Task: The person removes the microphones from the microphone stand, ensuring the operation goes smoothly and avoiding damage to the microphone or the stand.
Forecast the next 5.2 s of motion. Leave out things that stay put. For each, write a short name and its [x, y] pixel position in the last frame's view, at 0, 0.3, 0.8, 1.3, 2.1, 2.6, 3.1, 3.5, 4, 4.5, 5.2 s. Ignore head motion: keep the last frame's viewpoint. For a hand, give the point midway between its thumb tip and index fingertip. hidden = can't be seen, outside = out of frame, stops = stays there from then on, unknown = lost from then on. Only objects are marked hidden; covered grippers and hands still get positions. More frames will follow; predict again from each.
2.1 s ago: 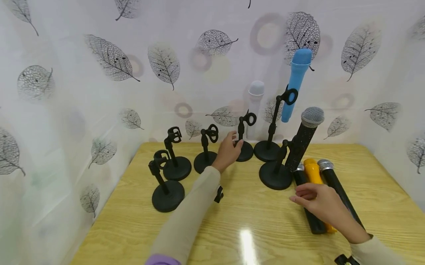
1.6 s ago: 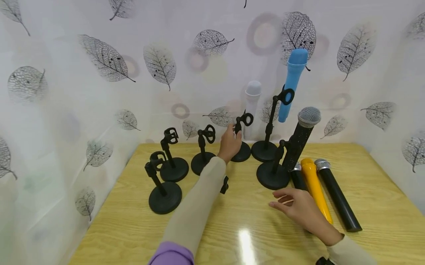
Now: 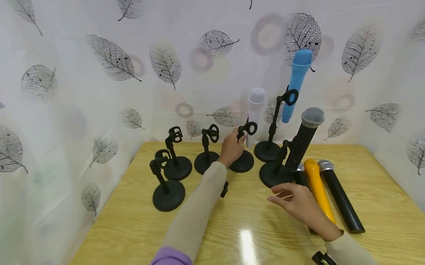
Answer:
white microphone: [254, 116] [255, 121] [255, 129] [254, 137] [252, 148] [250, 151] [249, 152] [249, 153] [251, 147] [251, 147] [252, 143]
short black microphone stand: [241, 147] [241, 152] [239, 161] [237, 171] [235, 182] [234, 186] stops
left hand: [245, 135] [245, 141] [244, 152] [243, 161] [241, 173] stops
right hand: [270, 195] [269, 195] [269, 190] [271, 182] [256, 159] [248, 157] [248, 160] [247, 160] [250, 154] [249, 159] [250, 154]

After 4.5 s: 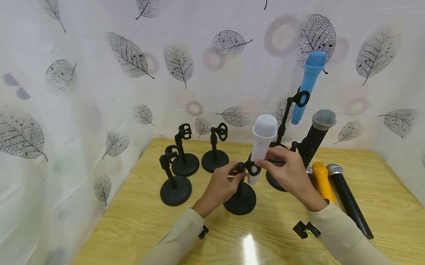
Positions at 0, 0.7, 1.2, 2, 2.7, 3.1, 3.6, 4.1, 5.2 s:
white microphone: [261, 146] [262, 142] [266, 135] [286, 120] [306, 126] [323, 128] [347, 133] [360, 143] [374, 185]
short black microphone stand: [240, 185] [240, 186] [240, 187] [240, 186] [236, 184] [228, 182] [219, 179] [214, 178] [208, 176]
left hand: [246, 173] [247, 173] [247, 174] [247, 173] [242, 171] [233, 170] [223, 167] [217, 165] [210, 162]
right hand: [258, 158] [260, 154] [262, 148] [278, 132] [299, 135] [317, 137] [342, 139] [359, 145] [378, 177]

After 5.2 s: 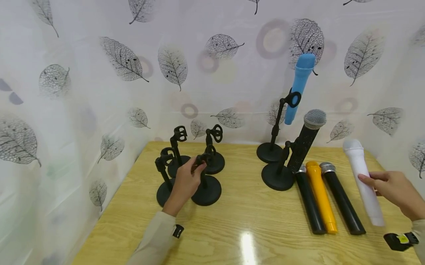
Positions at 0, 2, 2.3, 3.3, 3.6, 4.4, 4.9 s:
white microphone: [363, 181] [357, 193] stops
speckled black microphone with silver head: [305, 141] [305, 141] [305, 141] [305, 141] [305, 141] [301, 145] [292, 151]
short black microphone stand: [282, 163] [282, 163] [282, 163] [282, 163] [282, 161] [279, 166] [269, 174]
left hand: [205, 163] [206, 180] [224, 186] [281, 150] [291, 150] [286, 159] [277, 167]
right hand: [368, 174] [359, 195] [366, 191] [344, 180] [335, 178] [320, 175] [311, 173]

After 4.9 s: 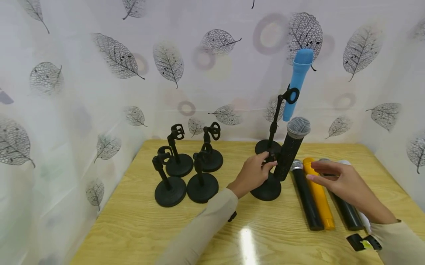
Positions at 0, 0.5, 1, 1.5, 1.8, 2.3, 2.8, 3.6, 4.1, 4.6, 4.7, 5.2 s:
speckled black microphone with silver head: [290, 149] [278, 154] [269, 158] [261, 160] [259, 161] [258, 161] [261, 156] [262, 154] [264, 150] [266, 146] [267, 145] [269, 144]
short black microphone stand: [267, 172] [256, 179] [248, 184] [243, 187] stops
left hand: [275, 164] [264, 170] [256, 174] [250, 177] stops
right hand: [310, 170] [297, 166] [278, 162] [261, 164] [259, 166] [260, 168] [261, 163] [261, 165] [262, 162] [263, 157] stops

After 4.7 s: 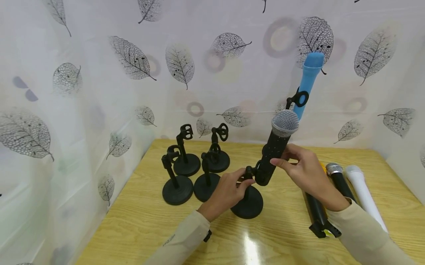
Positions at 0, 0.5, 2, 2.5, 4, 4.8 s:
speckled black microphone with silver head: [275, 147] [277, 146] [289, 140] [291, 138] [298, 136] [300, 135]
right hand: [272, 158] [274, 156] [282, 149] [284, 146] [289, 144] [291, 144]

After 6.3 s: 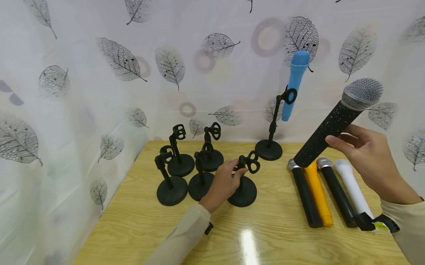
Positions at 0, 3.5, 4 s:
speckled black microphone with silver head: [337, 121] hidden [371, 193]
short black microphone stand: [242, 178] [238, 146] [239, 146]
left hand: [247, 169] [241, 134] [238, 141]

